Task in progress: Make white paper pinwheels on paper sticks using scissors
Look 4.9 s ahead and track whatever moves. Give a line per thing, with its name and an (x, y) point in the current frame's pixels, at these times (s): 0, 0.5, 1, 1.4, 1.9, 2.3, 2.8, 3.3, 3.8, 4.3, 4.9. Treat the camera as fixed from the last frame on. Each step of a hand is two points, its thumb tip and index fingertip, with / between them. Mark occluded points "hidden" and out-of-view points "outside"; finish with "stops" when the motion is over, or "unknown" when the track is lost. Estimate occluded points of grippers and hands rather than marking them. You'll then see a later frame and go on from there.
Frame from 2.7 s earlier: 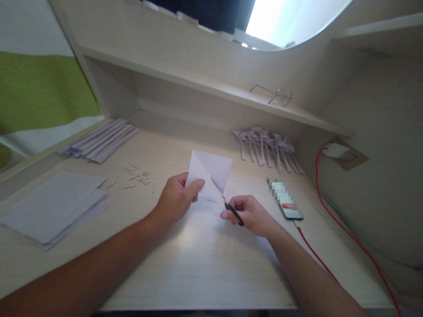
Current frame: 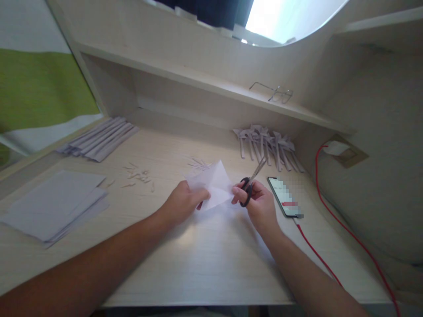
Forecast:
white paper square: (214, 187) (221, 180) (219, 178) (201, 158) (204, 161) (204, 161) (203, 163) (206, 164) (210, 167) stops
black-handled scissors: (251, 181) (246, 183) (242, 184) (226, 196) (224, 201) stops
left hand: (208, 196)/(207, 201) (219, 191)/(213, 199) (215, 185)/(212, 191) (201, 172)/(197, 173) (203, 175)/(200, 175) (205, 176)/(201, 176) (204, 175)/(200, 177) (206, 175)/(203, 180) (210, 180)/(205, 185) stops
right hand: (230, 190)/(236, 189) (229, 191)/(233, 196) (226, 194)/(230, 198) (220, 206)/(222, 213) (217, 211)/(227, 220) (218, 211)/(229, 220) stops

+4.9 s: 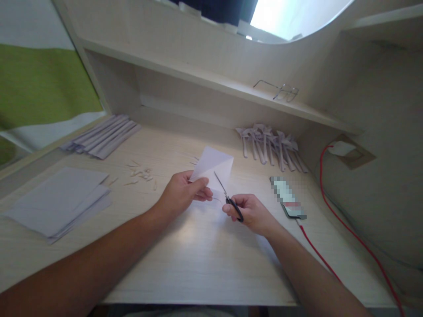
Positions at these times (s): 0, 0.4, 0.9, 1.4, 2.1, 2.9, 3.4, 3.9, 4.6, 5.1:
white paper square: (213, 168) (212, 168) (201, 157) (222, 197) (210, 171) (207, 167) (207, 168) (211, 173) stops
black-handled scissors: (228, 199) (229, 199) (240, 197) (246, 187) (239, 189) (229, 205) stops
left hand: (213, 179)/(208, 184) (213, 179)/(208, 184) (202, 171)/(197, 174) (215, 191)/(213, 193) (207, 176)/(201, 185) (203, 174)/(197, 184) (202, 173)/(197, 183) (206, 178)/(200, 188) stops
right hand: (221, 208)/(233, 218) (220, 207)/(232, 217) (233, 209)/(240, 210) (229, 199)/(230, 198) (227, 198)/(231, 205) (221, 220)/(234, 221) (221, 216)/(238, 222) stops

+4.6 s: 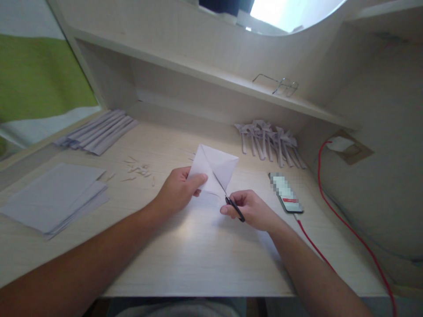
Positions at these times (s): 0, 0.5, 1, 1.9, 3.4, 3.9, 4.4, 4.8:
white paper square: (213, 170) (212, 169) (209, 166) (221, 178) (205, 186) (207, 187) stops
black-handled scissors: (228, 199) (228, 199) (231, 202) hidden (242, 186) stops
left hand: (208, 176)/(200, 187) (207, 175)/(200, 185) (205, 171)/(199, 182) (219, 194)/(213, 198) (208, 186)/(208, 182) (212, 189)/(210, 194) (215, 190)/(213, 193) (215, 191)/(214, 190)
right hand: (219, 211)/(236, 215) (220, 211)/(235, 216) (221, 212)/(236, 216) (231, 194)/(229, 183) (226, 202)/(221, 202) (225, 205)/(223, 203) (225, 204)/(224, 203) (226, 203)/(226, 201)

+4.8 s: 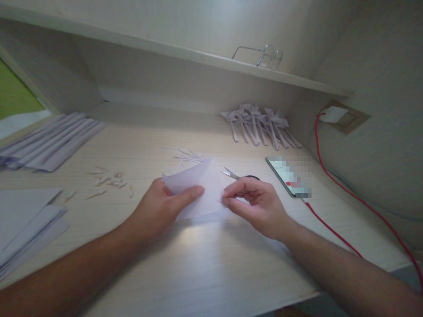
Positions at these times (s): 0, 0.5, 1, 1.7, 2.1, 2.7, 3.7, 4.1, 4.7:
left hand: (207, 189)/(207, 188) (207, 189)/(207, 188) (205, 187)/(202, 185) (198, 183)/(194, 170) (204, 185)/(202, 190) (202, 187)/(202, 186) (204, 190)/(203, 192) (205, 192)/(205, 195) (202, 185)/(202, 176)
right hand: (224, 201)/(224, 199) (224, 201)/(226, 199) (221, 204)/(229, 198) (226, 192)/(236, 190) (221, 198)/(228, 195) (223, 207)/(219, 205) (222, 203)/(225, 198) (224, 199)/(231, 196) (227, 190)/(232, 187)

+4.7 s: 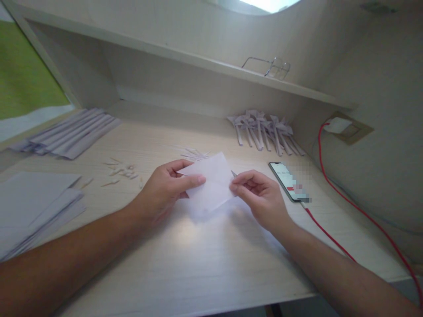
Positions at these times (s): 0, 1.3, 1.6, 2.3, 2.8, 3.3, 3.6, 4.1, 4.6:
left hand: (209, 180)/(208, 173) (212, 185)/(209, 188) (212, 185)/(209, 188) (213, 187)/(208, 193) (211, 183)/(209, 179) (211, 181)/(209, 184) stops
right hand: (231, 187)/(235, 185) (228, 200)/(225, 197) (228, 197)/(225, 196) (230, 195)/(236, 192) (230, 192)/(234, 188) (232, 198)/(226, 189) (227, 200)/(223, 196) (225, 203)/(221, 203) (224, 203)/(221, 205)

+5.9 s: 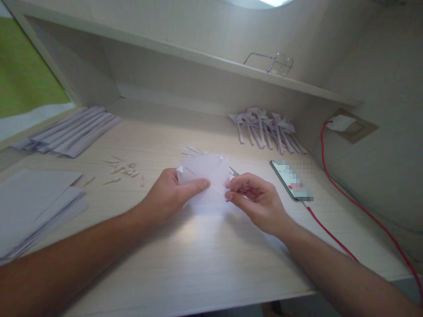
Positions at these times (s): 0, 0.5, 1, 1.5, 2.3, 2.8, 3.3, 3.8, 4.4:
white paper square: (206, 180) (204, 184) (206, 184) (206, 180) (188, 168) (190, 169) (182, 162) stops
black-handled scissors: (235, 173) (235, 173) (235, 173) (235, 173) (248, 180) (250, 180) (240, 189) (238, 192) (237, 193)
left hand: (214, 184)/(209, 189) (209, 187)/(202, 194) (210, 185)/(205, 189) (207, 180)/(201, 188) (195, 167)/(183, 182) (195, 168)/(184, 183) (187, 160)/(182, 165) stops
right hand: (226, 195)/(228, 190) (228, 194)/(228, 195) (228, 194)/(227, 194) (236, 186)/(236, 186) (256, 191)/(255, 175) (254, 189)/(254, 189) (235, 207)/(241, 202) (232, 213)/(240, 206) (232, 213)/(243, 208)

